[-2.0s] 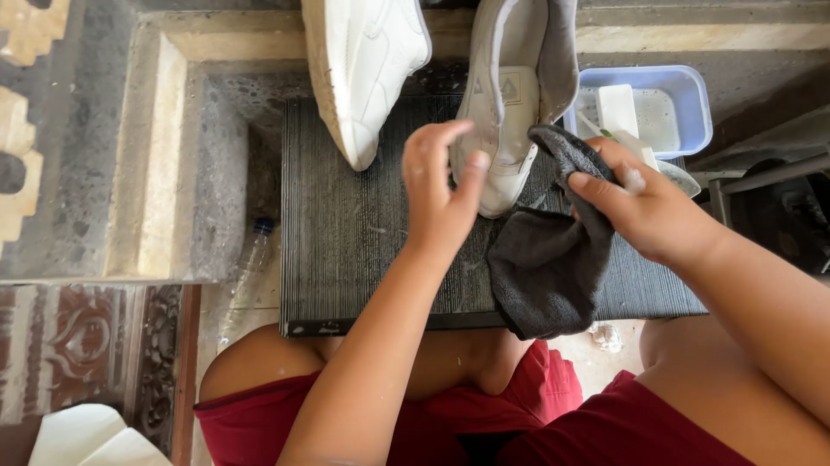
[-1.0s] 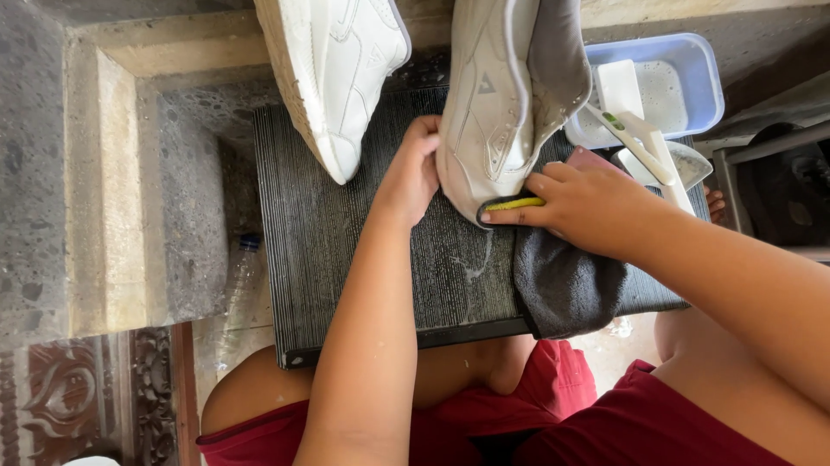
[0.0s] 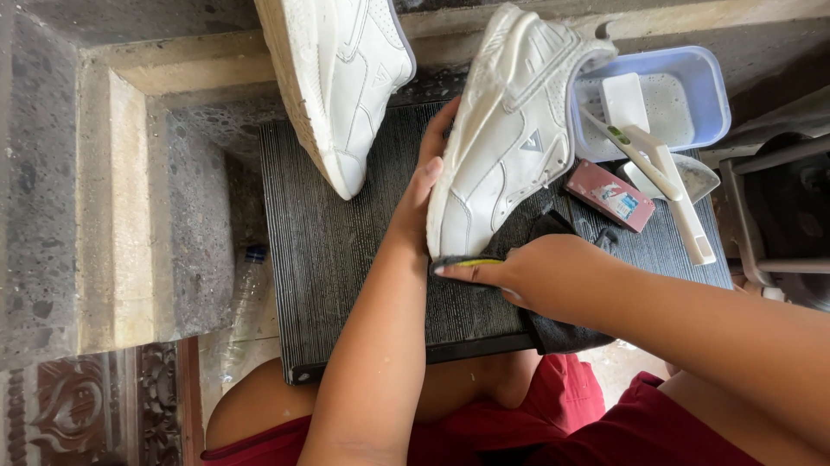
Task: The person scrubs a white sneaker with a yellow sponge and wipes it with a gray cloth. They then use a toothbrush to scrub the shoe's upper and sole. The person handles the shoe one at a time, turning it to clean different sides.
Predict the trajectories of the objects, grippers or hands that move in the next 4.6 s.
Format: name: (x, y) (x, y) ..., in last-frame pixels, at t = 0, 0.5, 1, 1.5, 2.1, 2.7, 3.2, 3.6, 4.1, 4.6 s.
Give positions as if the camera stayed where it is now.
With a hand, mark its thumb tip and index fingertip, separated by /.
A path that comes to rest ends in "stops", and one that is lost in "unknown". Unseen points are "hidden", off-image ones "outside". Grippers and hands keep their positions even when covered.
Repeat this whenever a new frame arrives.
white sneaker: (508, 127) (528, 140) (528, 145) (529, 147) (539, 152) (569, 169) (572, 158) (594, 149) (640, 260) (587, 269)
gray cloth with yellow pad: (551, 291) (557, 287) (564, 300) (555, 285) (581, 248) (627, 265) (607, 291) (704, 219) (726, 329) (651, 348)
left hand: (449, 171)/(471, 120) (472, 164)/(494, 104) (458, 153)/(494, 104) (479, 176)/(487, 103) (490, 189)/(500, 113) (516, 230)/(534, 142) (513, 224)/(516, 130) (520, 249)/(487, 128) (612, 314)/(575, 136) (539, 287)/(517, 145)
right hand: (515, 283)/(445, 276) (523, 232)/(484, 158) (522, 257)/(461, 220) (524, 303)/(487, 298) (594, 170)/(597, 84) (637, 207)/(613, 102) (587, 263)/(507, 224) (758, 173)/(692, 126) (743, 302)/(663, 158) (678, 278)/(599, 150)

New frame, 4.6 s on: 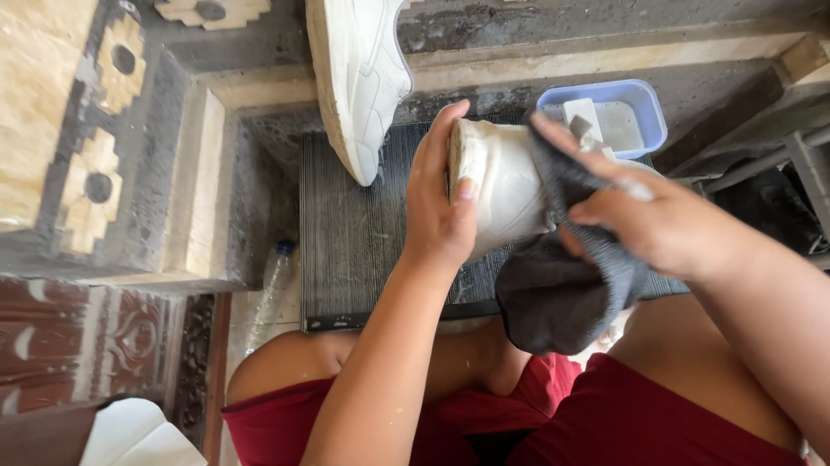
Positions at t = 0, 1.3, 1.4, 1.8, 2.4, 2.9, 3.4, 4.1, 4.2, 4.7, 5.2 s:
white sneaker: (506, 184) (535, 141) (535, 141) (533, 141) (509, 135) (511, 139) (558, 164) (453, 211) (457, 209) (471, 199) (541, 202)
gray cloth with yellow pad: (571, 265) (569, 251) (565, 254) (562, 247) (552, 247) (534, 252) (583, 229) (547, 256) (545, 255) (552, 246) (593, 248)
left hand: (464, 178)/(463, 108) (501, 103)/(507, 64) (500, 101)/(508, 61) (502, 100)/(505, 60) (471, 97)/(471, 61) (468, 118)/(474, 70) (542, 159)/(536, 99) (451, 138)/(498, 150) (460, 141)/(503, 155) (508, 128)/(533, 141) (541, 103)/(580, 116)
right hand: (581, 205)/(527, 122) (561, 245)/(494, 225) (557, 249)/(483, 229) (533, 255)/(466, 234) (523, 256)/(485, 195) (524, 258)/(473, 217) (567, 195)/(555, 119) (534, 238)/(516, 182) (540, 239)/(512, 187) (572, 245)/(515, 186) (619, 165)/(599, 175)

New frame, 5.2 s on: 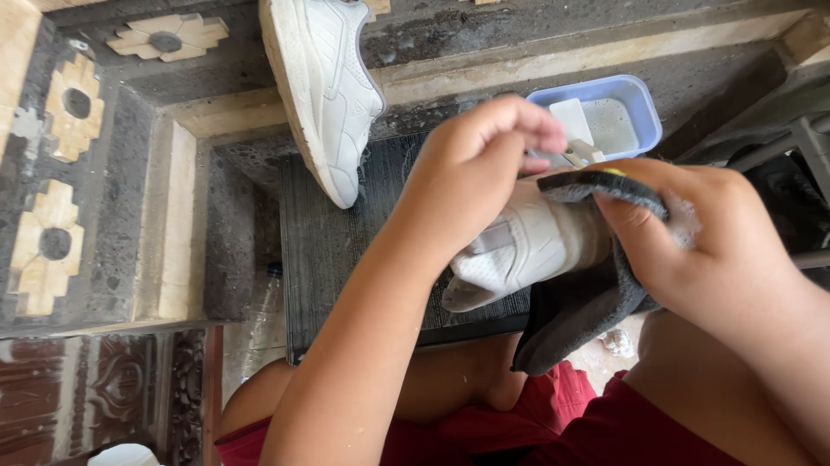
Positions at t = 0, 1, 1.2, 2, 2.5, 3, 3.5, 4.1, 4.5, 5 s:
white sneaker: (525, 239) (490, 187) (467, 185) (455, 182) (490, 207) (479, 193) (475, 231) (480, 205) (470, 209) (455, 212)
gray cloth with yellow pad: (586, 285) (562, 294) (558, 304) (547, 315) (552, 303) (536, 296) (560, 278) (558, 306) (552, 312) (553, 316)
left hand: (516, 134)/(560, 144) (437, 114)/(451, 137) (410, 115)/(424, 137) (407, 114)/(463, 94) (530, 115)/(499, 117) (486, 108)/(515, 106) (516, 144)/(549, 178) (497, 120)/(533, 157) (481, 123)/(520, 164) (480, 142)/(488, 167)
right hand: (607, 194)/(588, 203) (547, 281)/(511, 247) (553, 282)/(502, 238) (524, 287)/(462, 294) (508, 260)/(449, 242) (510, 318)/(477, 301) (563, 236)/(519, 204) (527, 266)/(462, 242) (516, 279)/(458, 266) (509, 283)/(450, 274)

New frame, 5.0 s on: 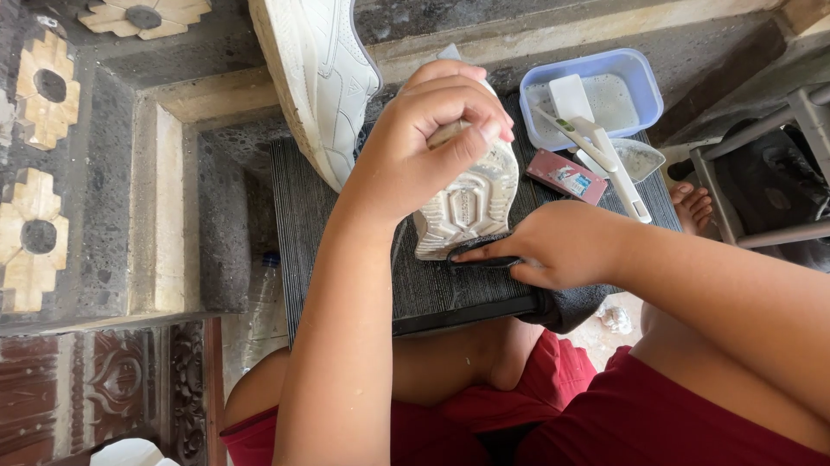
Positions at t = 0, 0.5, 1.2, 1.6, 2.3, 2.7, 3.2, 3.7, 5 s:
white sneaker: (467, 194) (457, 196) (394, 231) (408, 231) (427, 230) (470, 238) (468, 225) (490, 233) (462, 215)
gray cloth with yellow pad: (560, 298) (563, 296) (546, 288) (563, 299) (534, 291) (552, 295) (558, 334) (550, 331) (580, 254)
left hand: (495, 119)/(501, 146) (472, 117)/(489, 137) (416, 246)/(316, 167) (427, 258)/(341, 178) (468, 257)/(387, 174) (487, 295)/(452, 169) (485, 270)/(445, 148) (520, 263)/(479, 161) (412, 188)/(348, 127)
right hand: (515, 266)/(455, 259) (530, 259)/(490, 271) (500, 248)/(447, 208) (497, 265)/(484, 240) (496, 257)/(446, 230) (503, 241)/(503, 273) (530, 299)/(465, 223) (560, 367)/(466, 334) (627, 272)/(591, 178)

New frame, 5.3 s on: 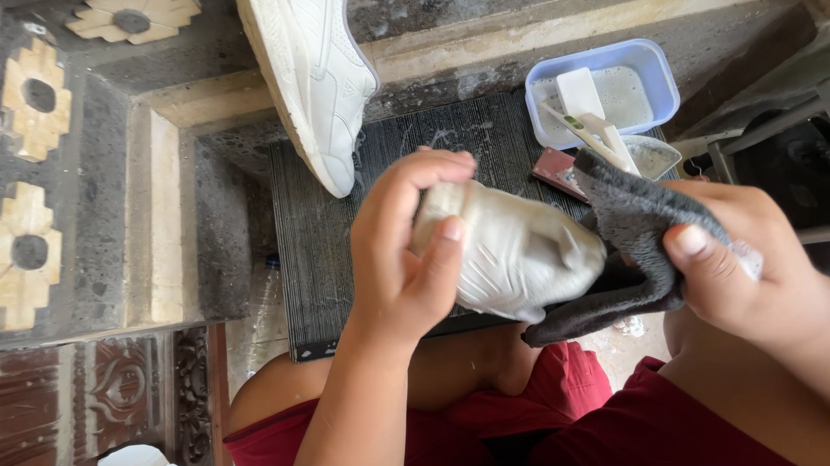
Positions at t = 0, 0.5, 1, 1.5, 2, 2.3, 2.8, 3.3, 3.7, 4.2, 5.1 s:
white sneaker: (506, 252) (560, 268) (544, 222) (503, 205) (523, 229) (551, 237) (556, 237) (510, 218) (510, 205) (501, 193) (528, 231)
gray cloth with yellow pad: (629, 246) (615, 320) (596, 339) (565, 304) (617, 288) (612, 294) (641, 307) (633, 317) (564, 295) (579, 276) (573, 324)
left hand: (453, 219)/(466, 177) (522, 236)/(556, 213) (479, 186)/(502, 159) (426, 178)/(450, 151) (458, 198)/(491, 167) (502, 200)/(521, 168) (500, 207)/(514, 172) (444, 178)/(462, 146) (461, 168)/(465, 137) (454, 154)/(441, 131) (499, 159)/(540, 126)
right hand: (676, 231)/(672, 269) (603, 385)/(543, 312) (591, 299)/(565, 190) (606, 316)/(523, 228) (636, 244)/(612, 288) (633, 228)/(654, 277) (648, 227)/(634, 272) (652, 241)/(609, 259) (577, 256)/(502, 222) (595, 241)/(547, 172) (602, 324)/(630, 325)

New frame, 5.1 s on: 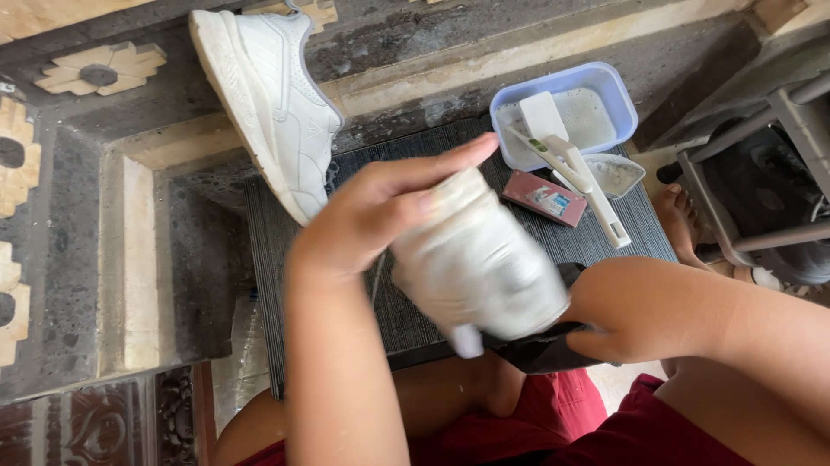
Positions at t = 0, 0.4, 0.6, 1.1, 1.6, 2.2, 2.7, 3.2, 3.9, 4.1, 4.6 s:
white sneaker: (477, 259) (388, 258) (407, 275) (410, 277) (449, 291) (459, 304) (451, 288) (470, 263) (429, 250) (419, 234) (393, 126)
gray cloth with yellow pad: (547, 339) (557, 299) (542, 305) (546, 318) (529, 349) (553, 336) (549, 306) (529, 314) (573, 312) (639, 267) (607, 254)
left hand: (437, 194)/(485, 154) (339, 177)/(404, 195) (387, 186)/(445, 218) (431, 182)/(473, 238) (503, 205)/(523, 274) (538, 216)/(549, 269) (503, 183)/(505, 226) (502, 176)/(528, 218) (366, 185)/(371, 114) (364, 191)/(368, 159) (323, 45)/(329, 74)
right hand: (575, 337)/(603, 336) (573, 329)/(498, 313) (535, 298)/(481, 249) (536, 302)/(472, 293) (541, 325)/(460, 311) (587, 288)/(538, 257) (555, 278)/(524, 193) (522, 334)/(470, 261) (688, 332)/(574, 238) (706, 243)/(683, 190) (665, 213)/(616, 230)

